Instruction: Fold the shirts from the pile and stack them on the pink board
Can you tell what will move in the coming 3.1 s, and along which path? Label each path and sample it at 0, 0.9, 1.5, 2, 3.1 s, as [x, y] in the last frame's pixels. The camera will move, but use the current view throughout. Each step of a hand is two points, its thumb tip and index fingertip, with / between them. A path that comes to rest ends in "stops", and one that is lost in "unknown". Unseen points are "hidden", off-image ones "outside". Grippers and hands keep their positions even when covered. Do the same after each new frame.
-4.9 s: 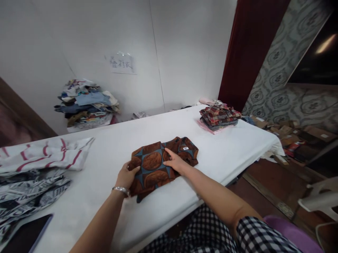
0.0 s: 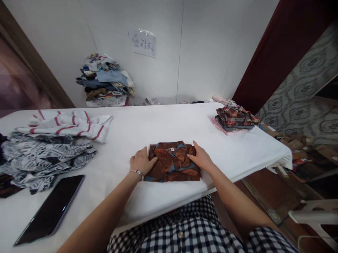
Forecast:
brown and teal patterned shirt: [172, 162] [163, 150] [162, 147] [159, 150] [166, 142]
left hand: [155, 156]/[147, 147] [145, 145]/[141, 136] [165, 152]/[167, 150] [168, 166]/[170, 152] [166, 160]/[172, 151]
right hand: [189, 155]/[193, 141] [174, 139]/[179, 129] [178, 147]/[178, 143] [178, 148]/[175, 149] [170, 145]/[169, 143]

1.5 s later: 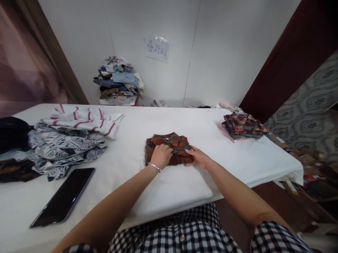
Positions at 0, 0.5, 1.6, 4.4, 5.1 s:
brown and teal patterned shirt: [170, 148] [167, 150] [169, 145] [251, 123] [251, 123]
left hand: [172, 154]/[173, 152] [174, 168]/[177, 154] [172, 161]/[178, 153] [182, 183]/[186, 176] [139, 160]/[140, 152]
right hand: [185, 150]/[184, 146] [185, 150]/[181, 151] [177, 147]/[176, 145] [199, 155]/[194, 154] [176, 160]/[173, 157]

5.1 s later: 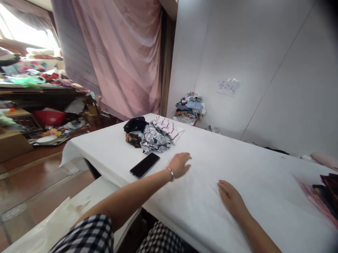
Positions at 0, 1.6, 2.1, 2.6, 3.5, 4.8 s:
black and white newspaper-print shirt: [155, 138] [222, 182] [228, 176] [223, 152] [218, 176] [215, 163]
left hand: [189, 165]/[191, 159] [222, 171]/[224, 165] [206, 139]/[204, 143] [244, 116]/[242, 119] [207, 164]/[206, 164] [178, 141]/[178, 139]
right hand: [220, 189]/[217, 184] [247, 177]/[242, 174] [274, 181]/[259, 175] [257, 178]/[253, 180] [241, 184]/[236, 179] outside

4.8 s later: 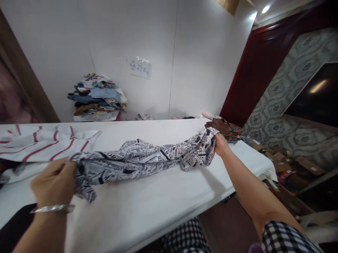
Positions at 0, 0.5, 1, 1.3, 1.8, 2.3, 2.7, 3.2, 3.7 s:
black and white newspaper-print shirt: [145, 158] [128, 165] [162, 148] [161, 148] [163, 145] [164, 149] [165, 149] [161, 149] [166, 156]
right hand: [210, 130]/[209, 131] [210, 130]/[207, 130] [211, 145]/[211, 143] [202, 164]/[199, 158] [196, 155]/[193, 152] [194, 177]/[194, 166] [163, 181]/[157, 172] [181, 171]/[175, 173] [206, 158]/[204, 156]

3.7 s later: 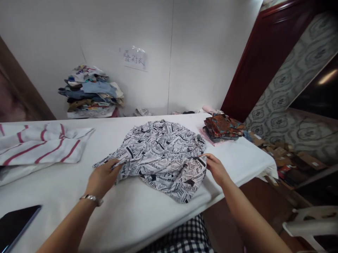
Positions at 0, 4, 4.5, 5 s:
black and white newspaper-print shirt: [161, 156] [153, 167] [151, 159] [150, 152]
left hand: [119, 164]/[120, 164] [64, 231]/[65, 231] unknown

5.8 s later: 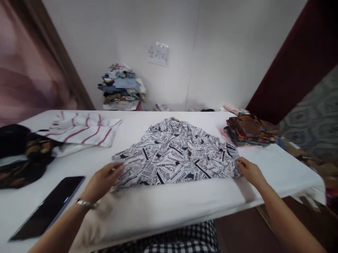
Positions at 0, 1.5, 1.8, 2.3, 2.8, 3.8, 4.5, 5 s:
black and white newspaper-print shirt: [175, 156] [183, 154] stops
right hand: [236, 163]/[234, 163] [187, 172]/[184, 164] stops

